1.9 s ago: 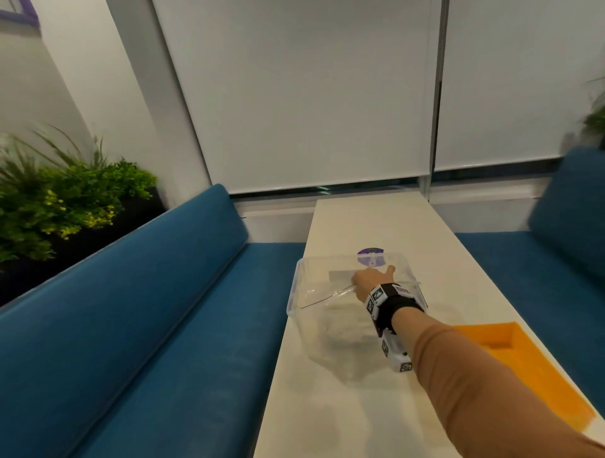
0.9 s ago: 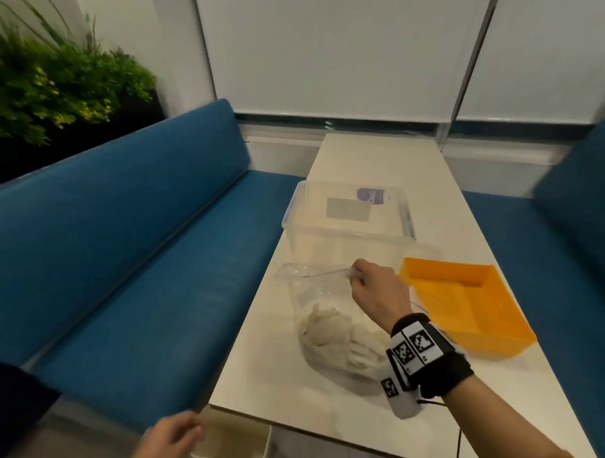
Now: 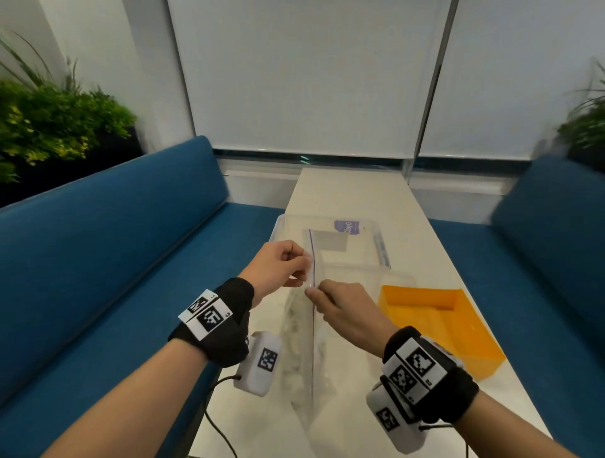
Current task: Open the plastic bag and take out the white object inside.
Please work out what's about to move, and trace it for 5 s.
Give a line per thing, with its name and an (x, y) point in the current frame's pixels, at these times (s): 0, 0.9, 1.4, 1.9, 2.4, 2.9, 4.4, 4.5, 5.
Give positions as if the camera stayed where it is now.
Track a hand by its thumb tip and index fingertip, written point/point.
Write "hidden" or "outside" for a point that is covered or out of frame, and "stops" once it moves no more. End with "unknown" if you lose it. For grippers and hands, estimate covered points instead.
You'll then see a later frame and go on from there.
clear plastic zip bag: (304, 345) (311, 361) (309, 361) (299, 360) (297, 372) (288, 367) (296, 381) stops
left hand: (309, 259)/(309, 263) (299, 269)/(309, 273) (286, 312)/(319, 272) (267, 318)/(284, 308) (251, 349)/(263, 320) (279, 369)/(277, 354) (283, 359)/(291, 332) (282, 356)/(288, 337) (279, 406)/(275, 338)
right hand: (306, 286)/(318, 305) (321, 269)/(328, 280) (336, 289)/(336, 292) (338, 329)/(346, 306) (337, 367)/(351, 340) (316, 378)/(302, 336) (327, 357)/(326, 333) (329, 365)/(324, 336) (300, 399)/(335, 354)

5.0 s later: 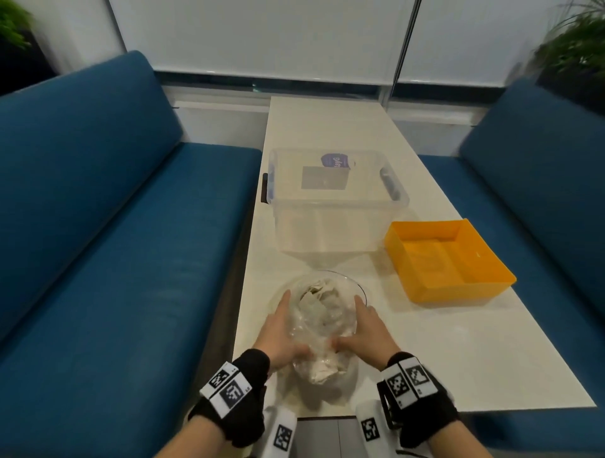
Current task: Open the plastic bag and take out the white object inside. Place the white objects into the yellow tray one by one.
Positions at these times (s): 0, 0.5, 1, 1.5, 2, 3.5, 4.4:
clear plastic zip bag: (321, 329) (323, 333) (335, 336) (337, 336) (317, 294) stops
small white pouch: hidden hidden hidden hidden hidden (478, 207) (402, 241)
bunch of white pouches: hidden hidden hidden (321, 286) (351, 244) (445, 234) (381, 263)
left hand: (311, 356)/(291, 289) (314, 286)/(313, 268) (324, 284)/(323, 275) (320, 277)/(324, 272) (350, 229)/(351, 228) (473, 220)/(450, 210) (398, 246)/(387, 240)
right hand: (331, 346)/(356, 297) (348, 315)/(353, 288) (355, 328)/(347, 301) (359, 321)/(347, 297) (369, 242)/(360, 224) (492, 190)/(484, 184) (406, 221)/(399, 225)

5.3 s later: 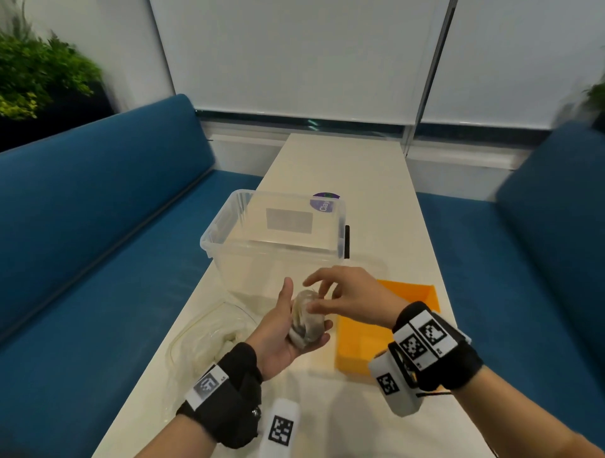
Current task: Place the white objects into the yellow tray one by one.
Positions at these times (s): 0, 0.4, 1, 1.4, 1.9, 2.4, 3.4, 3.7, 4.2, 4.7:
small white pouch: hidden (327, 289) (371, 275) (366, 314) (365, 296) stops
small white pouch: hidden hidden hidden hidden hidden hidden (341, 298) (380, 278) (385, 307) (385, 300)
bunch of white pouches: (306, 318) (314, 317) (301, 319) (286, 322) (283, 324) (301, 315) (311, 300) (310, 305) (298, 312) (296, 314)
left hand: (288, 277)/(324, 298) (322, 293)/(331, 296) (316, 299)/(320, 300) (299, 302)/(305, 302) (297, 304)/(302, 304) (286, 276)/(323, 296) (334, 301)/(331, 287) (330, 296)/(328, 286) (318, 300)/(315, 292) (315, 300)/(313, 293)
right hand: (305, 304)/(303, 287) (326, 287)/(322, 275) (375, 263)/(371, 262) (373, 297)/(371, 298) (374, 275)/(373, 276) (328, 280)/(328, 277) (343, 284)/(339, 277) (382, 266)/(378, 265) (388, 293)/(381, 296) (397, 284)/(389, 282)

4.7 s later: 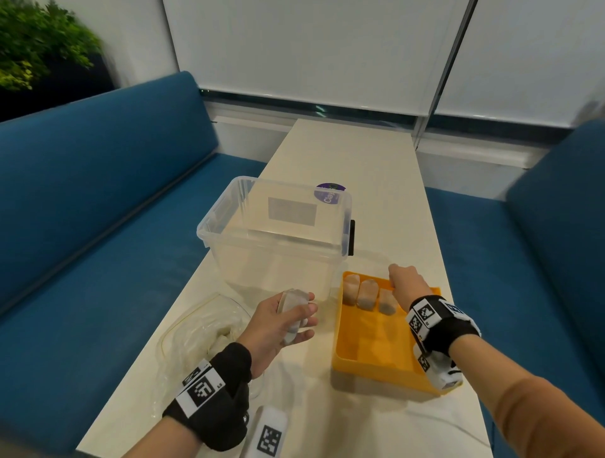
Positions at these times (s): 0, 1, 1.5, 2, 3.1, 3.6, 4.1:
small white pouch: hidden hidden (352, 305) (394, 296) (403, 302) stops
bunch of white pouches: (293, 314) (315, 320) (325, 324) (338, 307) (316, 311) (320, 314) (339, 321)
left hand: (315, 300)/(312, 292) (294, 274)/(337, 299) (340, 313)/(352, 313) (360, 305)/(361, 294) (332, 298)/(336, 296) (329, 291)/(339, 298) (330, 271)/(365, 294)
right hand: (401, 284)/(393, 282) (333, 289)/(334, 281) (361, 291)/(348, 288) (398, 278)/(393, 275) (422, 277)/(412, 281) (423, 265)/(418, 262) (351, 281)/(349, 279)

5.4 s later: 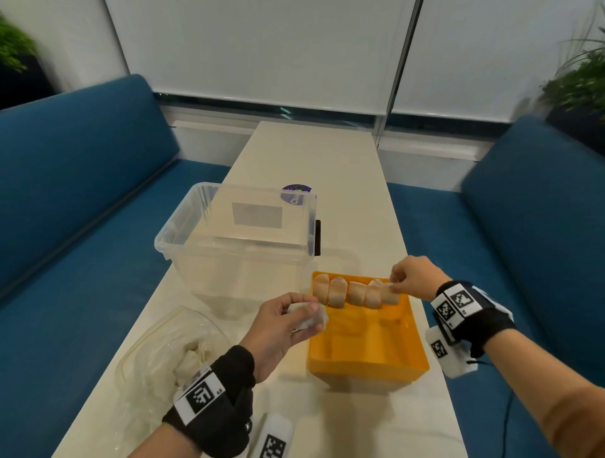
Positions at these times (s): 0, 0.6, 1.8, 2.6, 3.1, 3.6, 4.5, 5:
bunch of white pouches: (309, 316) (306, 316) (340, 306) (312, 310) (330, 302) (326, 300) (319, 296) (319, 296)
left hand: (317, 306)/(319, 300) (317, 307)/(317, 302) (328, 312)/(334, 294) (304, 319)/(307, 301) (194, 329)/(201, 318) unknown
right hand: (390, 284)/(392, 286) (397, 282)/(394, 285) (344, 289)/(337, 289) (320, 298)/(313, 289) (334, 292)/(332, 291) unknown

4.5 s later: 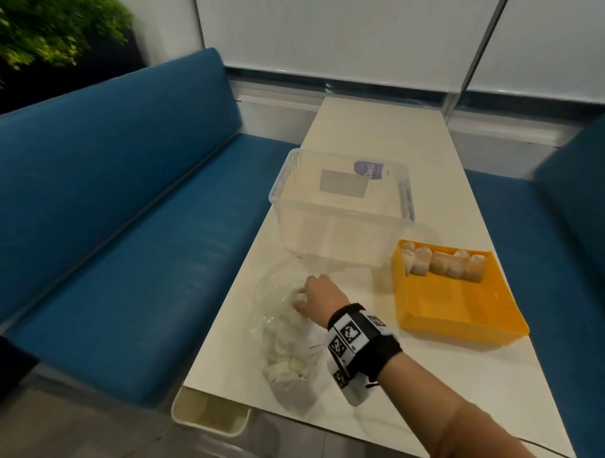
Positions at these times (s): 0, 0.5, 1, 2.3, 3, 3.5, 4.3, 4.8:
bunch of white pouches: hidden hidden hidden (318, 291) (314, 290) (331, 283) (420, 282) (411, 279)
small white pouch: hidden hidden hidden hidden (333, 262) (353, 258) (469, 242) (441, 294)

